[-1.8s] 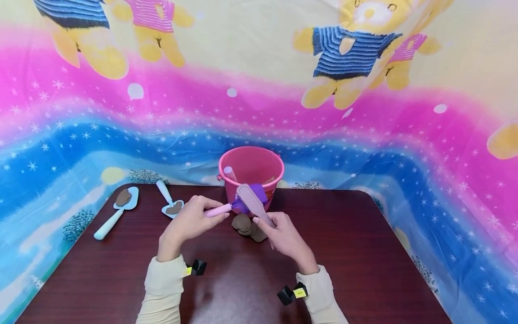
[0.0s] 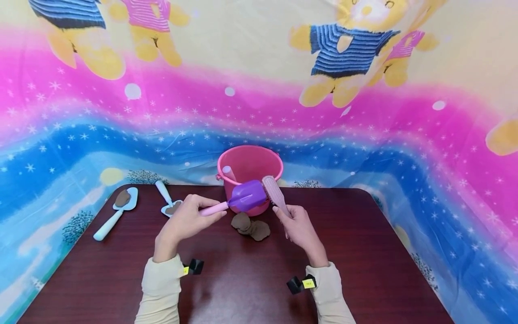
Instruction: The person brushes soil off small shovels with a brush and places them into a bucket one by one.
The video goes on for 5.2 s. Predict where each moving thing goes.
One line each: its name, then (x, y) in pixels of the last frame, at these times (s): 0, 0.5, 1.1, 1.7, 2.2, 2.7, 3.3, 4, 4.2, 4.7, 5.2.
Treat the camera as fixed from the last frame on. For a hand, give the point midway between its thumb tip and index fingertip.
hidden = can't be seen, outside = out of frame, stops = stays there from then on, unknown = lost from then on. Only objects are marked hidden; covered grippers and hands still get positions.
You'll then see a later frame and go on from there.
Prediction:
purple shovel with pink handle: (236, 200) (237, 203) (233, 206) (236, 203) (237, 202) (235, 201) (235, 189) (242, 173) (242, 173) (237, 175) (232, 174)
mauve cleaning brush: (277, 197) (265, 198) (248, 207) (256, 202) (267, 199) (276, 197) (291, 200) (291, 214) (290, 214) (288, 215) (286, 216)
left hand: (228, 212) (230, 212) (231, 213) (231, 212) (229, 212) (227, 211) (228, 203) (235, 183) (236, 182) (234, 177) (236, 172)
right hand: (280, 216) (268, 219) (251, 228) (258, 223) (269, 219) (280, 217) (297, 220) (298, 232) (296, 232) stops

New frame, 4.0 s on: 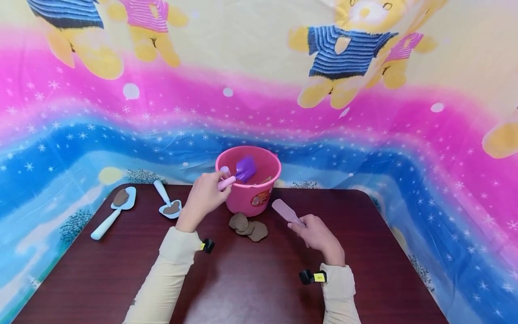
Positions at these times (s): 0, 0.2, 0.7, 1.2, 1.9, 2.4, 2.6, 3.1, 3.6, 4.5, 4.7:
purple shovel with pink handle: (240, 174) (240, 173) (235, 175) (230, 174) (221, 164) stops
mauve cleaning brush: (289, 214) (287, 215) (285, 216) (283, 217) (283, 218) (283, 218) (281, 220) (280, 221) (278, 217) (275, 209) (273, 207)
light blue pointed shovel: (167, 200) (167, 200) (167, 200) (167, 200) (167, 200) (167, 200) (167, 200) (163, 199) (166, 202) (178, 208) (189, 211)
left hand: (232, 184) (234, 182) (232, 177) (234, 173) (224, 164) (194, 180) (181, 188) (164, 198) (161, 203) (173, 211) (183, 214)

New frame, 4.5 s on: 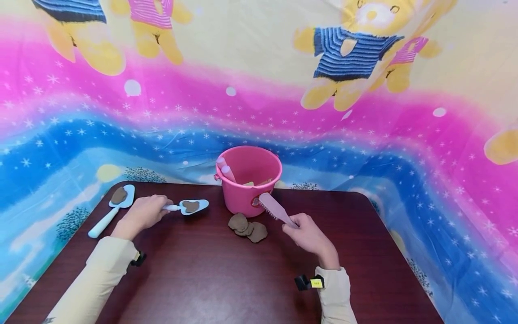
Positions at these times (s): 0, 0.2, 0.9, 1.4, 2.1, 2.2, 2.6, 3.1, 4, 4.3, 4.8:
mauve cleaning brush: (277, 211) (275, 208) (264, 206) (252, 210) (246, 212) (245, 213) (249, 213) (252, 211) (244, 212) (242, 215) (249, 216)
light blue pointed shovel: (180, 208) (192, 211) (229, 212) (241, 212) (238, 211) (236, 211) (234, 209) (230, 210) (229, 214) (229, 214) (230, 219)
left hand: (172, 210) (183, 214) (220, 216) (233, 217) (232, 216) (231, 217) (225, 217) (218, 217) (219, 221) (221, 222) (221, 225)
right hand: (291, 233) (288, 231) (276, 230) (264, 234) (255, 236) (254, 236) (255, 234) (259, 232) (251, 235) (249, 237) (255, 237)

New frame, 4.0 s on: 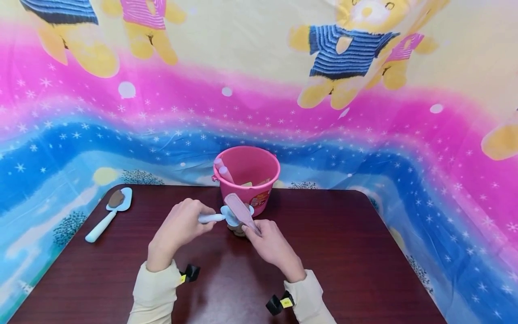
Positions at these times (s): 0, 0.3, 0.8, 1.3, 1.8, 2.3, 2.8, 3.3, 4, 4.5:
mauve cleaning brush: (242, 212) (240, 216) (247, 217) (248, 215) (249, 214) (253, 214) (246, 212) (239, 217) (247, 213) (256, 209)
light blue pointed shovel: (224, 217) (224, 217) (225, 221) (220, 221) (216, 220) (210, 219) (218, 218) (222, 215) (221, 214) (218, 213)
left hand: (217, 222) (219, 224) (219, 227) (214, 226) (210, 225) (204, 224) (211, 224) (216, 221) (213, 219) (210, 217)
right hand: (249, 236) (247, 238) (253, 238) (256, 236) (255, 234) (259, 233) (252, 234) (244, 238) (254, 235) (262, 231)

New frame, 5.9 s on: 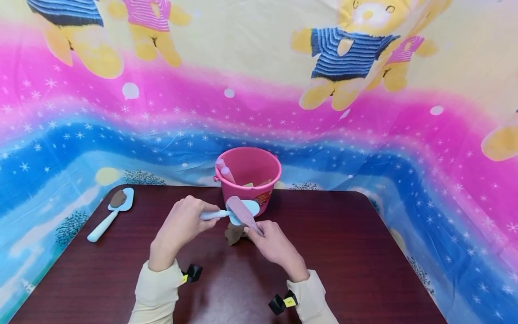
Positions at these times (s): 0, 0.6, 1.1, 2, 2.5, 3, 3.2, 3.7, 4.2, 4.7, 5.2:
mauve cleaning brush: (244, 214) (256, 210) (264, 209) (270, 209) (266, 209) (267, 205) (266, 204) (263, 204) (252, 208) (250, 208) (255, 205)
light blue pointed shovel: (227, 213) (223, 212) (221, 211) (219, 219) (222, 226) (229, 217) (231, 216) (232, 206) (236, 210) (234, 206) (233, 204)
left hand: (220, 218) (215, 216) (212, 217) (214, 226) (218, 231) (224, 227) (225, 226) (225, 221) (230, 222) (231, 219) (230, 217)
right hand: (251, 238) (261, 232) (270, 229) (275, 229) (273, 230) (273, 227) (272, 227) (269, 228) (256, 231) stops

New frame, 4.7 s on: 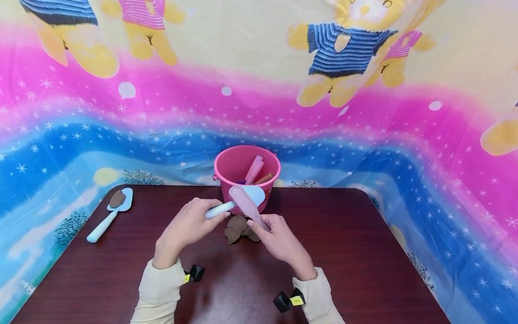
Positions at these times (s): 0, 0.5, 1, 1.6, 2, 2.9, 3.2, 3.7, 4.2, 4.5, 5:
mauve cleaning brush: (248, 207) (253, 203) (258, 200) (265, 197) (272, 196) (262, 196) (254, 199) (246, 204) (253, 200) (260, 198) (267, 195)
right hand: (254, 230) (256, 227) (261, 224) (269, 221) (275, 217) (266, 220) (257, 224) (251, 229) (257, 225) (264, 222) (272, 218)

